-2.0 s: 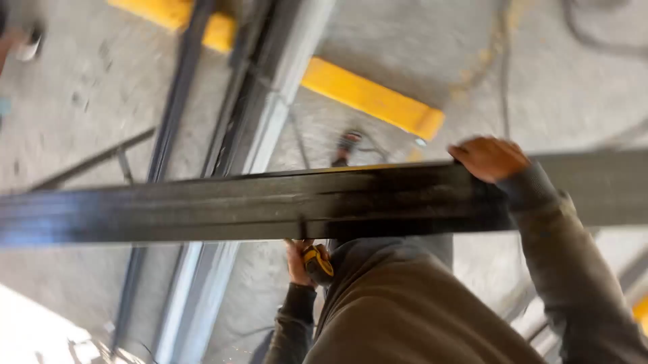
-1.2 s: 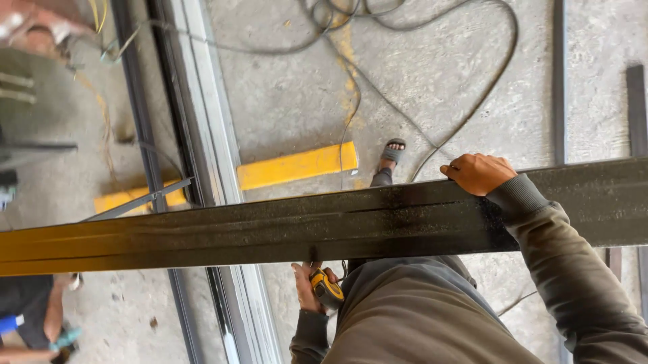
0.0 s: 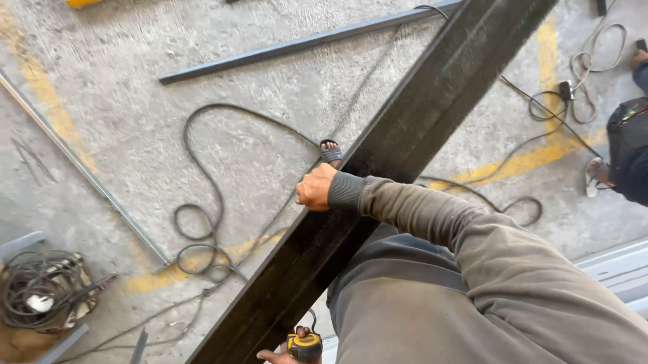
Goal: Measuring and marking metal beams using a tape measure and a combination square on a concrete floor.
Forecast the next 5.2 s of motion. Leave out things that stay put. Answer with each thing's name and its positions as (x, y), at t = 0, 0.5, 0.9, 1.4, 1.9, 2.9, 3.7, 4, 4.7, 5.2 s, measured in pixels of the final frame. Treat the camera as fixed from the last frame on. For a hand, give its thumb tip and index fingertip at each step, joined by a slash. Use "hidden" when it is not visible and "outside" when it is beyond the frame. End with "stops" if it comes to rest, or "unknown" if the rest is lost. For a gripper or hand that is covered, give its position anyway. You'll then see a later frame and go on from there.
long dark steel beam: (354, 192) (282, 228) (267, 213) (260, 180) (271, 167) (431, 125) stops
yellow and black tape measure: (305, 346) (259, 290) (229, 265) (221, 224) (217, 200) (234, 241) (492, 295) (542, 338) outside outside
small white-tipped marker: hidden hidden hidden hidden hidden hidden (458, 318) (459, 343) hidden hidden
left hand: (259, 353)/(290, 337) (231, 288)/(264, 281) (212, 250)/(245, 250) (206, 199)/(226, 198) (197, 166)/(217, 169) (255, 219)/(239, 229) (477, 243)/(466, 250) (519, 294)/(505, 299) (642, 348)/(620, 345) outside/(647, 347)
right hand: (296, 198)/(309, 190) (309, 166)/(331, 171) (311, 157)/(329, 162) (327, 138)/(337, 146) (308, 133)/(314, 137) (371, 297)/(363, 305) (461, 316)/(447, 314) (470, 343)/(451, 341) outside/(614, 362) outside

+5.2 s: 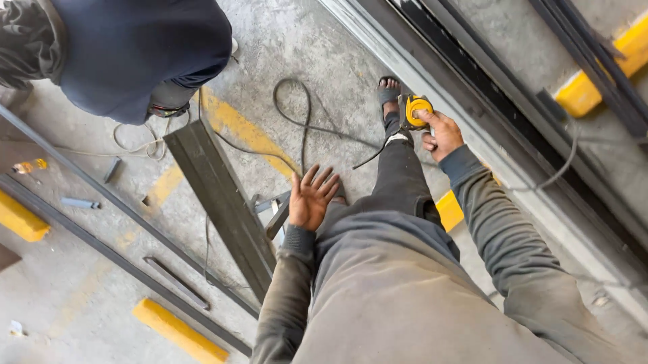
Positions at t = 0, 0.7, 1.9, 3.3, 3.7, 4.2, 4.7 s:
yellow and black tape measure: (417, 112) (392, 3) (368, 8) hidden hidden hidden hidden
small white-tipped marker: hidden hidden (372, 81) (345, 291) outside outside outside
left hand: (293, 174)/(318, 165) (354, 158)/(361, 167) (352, 109)/(365, 94) (502, 301)/(500, 289) (492, 252)/(491, 238) (473, 340)/(470, 326) outside
right hand: (418, 109)/(421, 113) (394, 29)/(406, 22) (338, 104)/(333, 105) (351, 290)/(346, 288) outside outside outside

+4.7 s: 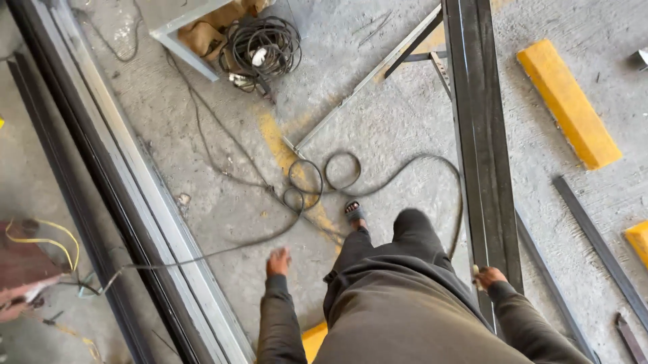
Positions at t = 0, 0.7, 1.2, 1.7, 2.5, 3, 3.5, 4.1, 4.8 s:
small white-tipped marker: (477, 275) (459, 76) (425, 38) (406, 55) (424, 0) outside hidden hidden hidden
left hand: (288, 248)/(286, 255) (304, 115)/(295, 127) outside/(280, 7) outside outside outside outside outside outside
right hand: (469, 277)/(470, 276) (459, 79)/(454, 78) (434, 29)/(429, 36) (404, 57)/(399, 57) outside outside outside outside outside

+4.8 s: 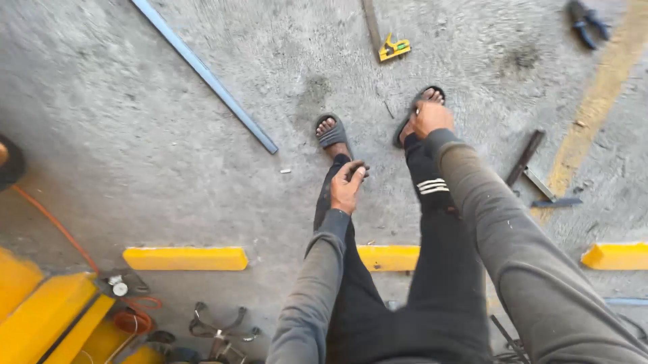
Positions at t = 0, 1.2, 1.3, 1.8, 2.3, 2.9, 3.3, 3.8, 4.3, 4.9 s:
combination square with yellow head: (385, 38) (551, 198) (567, 268) outside outside outside outside outside outside outside
left hand: (364, 174)/(364, 167) (514, 237)/(514, 223) (579, 311)/(564, 286) outside unknown
right hand: (414, 118)/(414, 112) outside outside outside outside outside outside outside outside outside

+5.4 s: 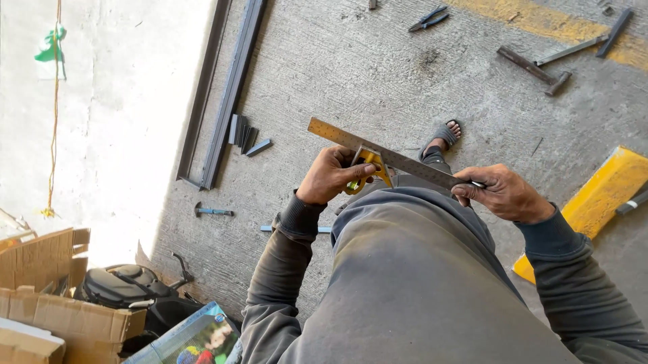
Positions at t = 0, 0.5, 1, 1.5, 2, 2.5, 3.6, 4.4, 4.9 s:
combination square with yellow head: (385, 160) (366, 163) (371, 168) (376, 173) (366, 172) (432, 135) outside outside outside
small white-tipped marker: (476, 184) (461, 176) (469, 177) (476, 182) (461, 193) (513, 180) outside outside outside
left hand: (376, 170)/(376, 166) (359, 175)/(357, 174) (356, 180)/(366, 180) (362, 186)/(372, 188) (355, 183)/(362, 181) (430, 138)/(423, 150) outside outside unknown
right hand: (457, 194)/(451, 192) (443, 186)/(438, 185) (453, 186)/(439, 182) (457, 192)/(450, 192) (445, 204)/(438, 194) (492, 179)/(485, 186) outside outside outside

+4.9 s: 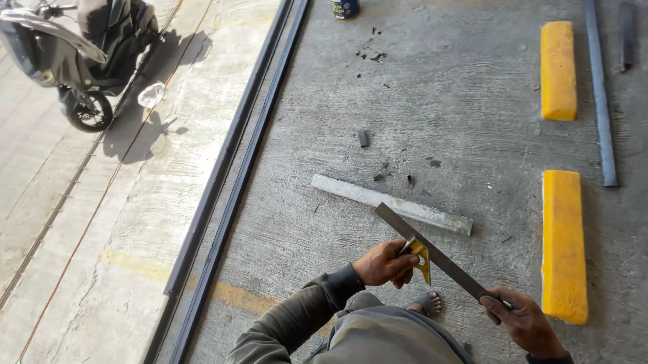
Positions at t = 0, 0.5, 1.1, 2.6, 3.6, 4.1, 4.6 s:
combination square with yellow head: (427, 251) (432, 171) (469, 160) (439, 199) (452, 218) (448, 224) (448, 224)
small white-tipped marker: (504, 302) (490, 242) (473, 170) hidden (499, 258) (500, 265) (496, 263)
left hand: (417, 261)/(411, 264) (410, 181)/(426, 179) (418, 162)/(438, 166) (424, 187)/(423, 199) (451, 216)/(438, 226) (441, 220)/(443, 228) (443, 225)/(441, 229)
right hand: (484, 301)/(482, 312) (564, 216)/(551, 222) (442, 178)/(448, 179) (487, 243)/(497, 221) (486, 248)/(485, 255) (483, 258)/(488, 257) (479, 254)/(480, 256)

